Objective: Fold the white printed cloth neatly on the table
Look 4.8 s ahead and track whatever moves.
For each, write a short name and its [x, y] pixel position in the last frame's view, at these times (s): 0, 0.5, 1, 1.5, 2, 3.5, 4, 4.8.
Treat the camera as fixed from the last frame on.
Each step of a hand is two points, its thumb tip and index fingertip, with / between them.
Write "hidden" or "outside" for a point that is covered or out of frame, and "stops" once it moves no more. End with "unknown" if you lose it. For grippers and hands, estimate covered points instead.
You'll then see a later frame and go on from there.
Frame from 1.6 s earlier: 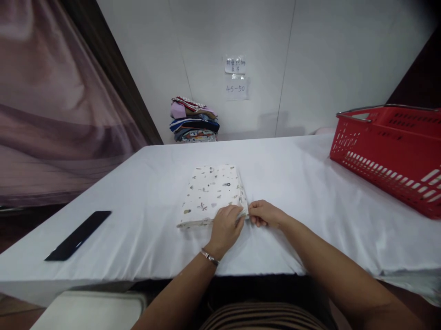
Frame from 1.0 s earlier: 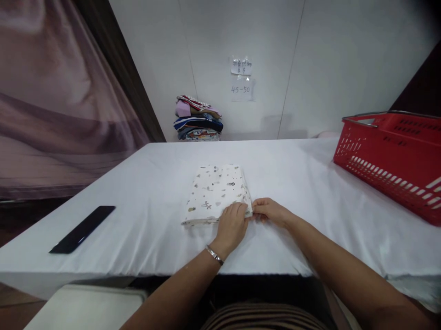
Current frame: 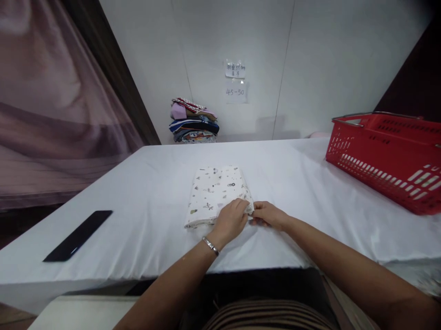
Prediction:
left hand: [243, 215]/[250, 207] [243, 212]/[249, 203] [237, 200]/[242, 188] [238, 207]/[246, 196] [244, 215]/[253, 206] [196, 231]/[202, 218] [185, 234]/[194, 221] [223, 199]/[221, 192]
right hand: [250, 215]/[251, 215] [253, 209]/[253, 204] [248, 213]/[250, 214] [246, 214]/[251, 215] [253, 216]/[255, 215] [253, 213]/[250, 204] [246, 220]/[243, 214] [243, 221]/[242, 217]

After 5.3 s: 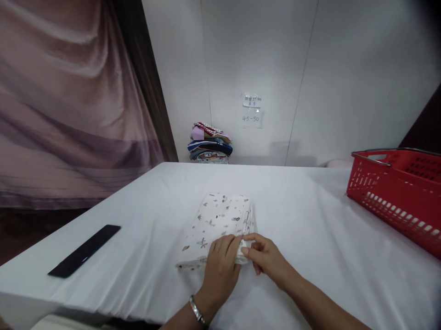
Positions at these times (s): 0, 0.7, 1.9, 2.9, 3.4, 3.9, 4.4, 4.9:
folded white printed cloth: [222, 225] [216, 213] [243, 245] [244, 247] [242, 247] [244, 248] stops
left hand: [233, 258]/[242, 238] [222, 233]/[229, 218] [218, 213]/[216, 214] [219, 213]/[220, 210] [228, 212]/[229, 214] [231, 212]/[230, 213] [228, 208]/[228, 211] [232, 210]/[234, 207]
right hand: [243, 248]/[241, 241] [246, 217]/[244, 199] [273, 211]/[272, 206] [269, 213]/[266, 210] [263, 213]/[260, 212] [260, 212]/[259, 215] [259, 209]/[258, 211] [256, 208]/[256, 213]

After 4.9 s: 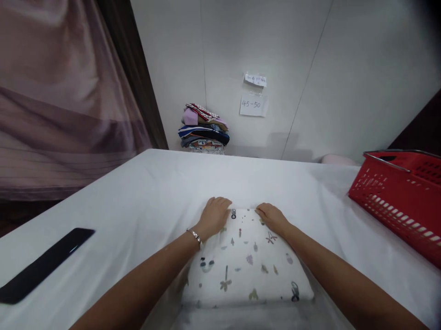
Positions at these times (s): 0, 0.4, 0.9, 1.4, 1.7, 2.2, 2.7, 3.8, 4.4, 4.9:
folded white printed cloth: [247, 255] [247, 258] [243, 257] [244, 253] [242, 249] [244, 249] [244, 250] [247, 248] [246, 249] [243, 244]
left hand: [231, 213]/[234, 208] [243, 231]/[239, 211] [235, 227]/[230, 209] [234, 228]/[228, 209] [227, 223]/[219, 207] [207, 218]/[202, 208] [210, 228]/[201, 231] [215, 223]/[204, 216] [214, 224]/[207, 219] [223, 203]/[219, 193]
right hand: [257, 210]/[256, 214] [253, 212]/[251, 207] [243, 231]/[242, 213] [254, 220]/[257, 206] [255, 223]/[257, 206] [274, 218]/[273, 208] [279, 239]/[284, 232] [285, 243]/[290, 228] [252, 218]/[255, 211] [256, 220]/[264, 221]

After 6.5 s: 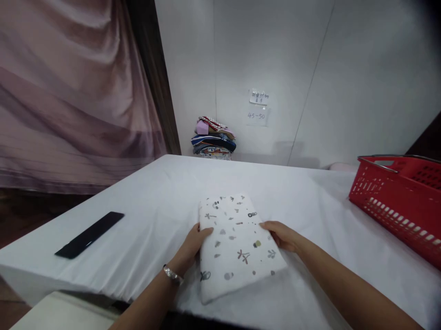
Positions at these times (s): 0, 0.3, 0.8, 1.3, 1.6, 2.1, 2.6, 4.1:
left hand: [214, 227]/[212, 223] [210, 221]/[203, 211] [217, 204]/[215, 196] [218, 206]/[216, 198] [217, 205]/[216, 197] [217, 206]/[216, 199] [217, 206]/[217, 198] [214, 227]/[216, 226]
right hand: [260, 223]/[258, 230] [256, 213]/[259, 211] [248, 202]/[251, 205] [250, 201]/[252, 205] [249, 197]/[251, 202] [228, 208]/[232, 194] [232, 208]/[236, 196] [261, 220]/[258, 230]

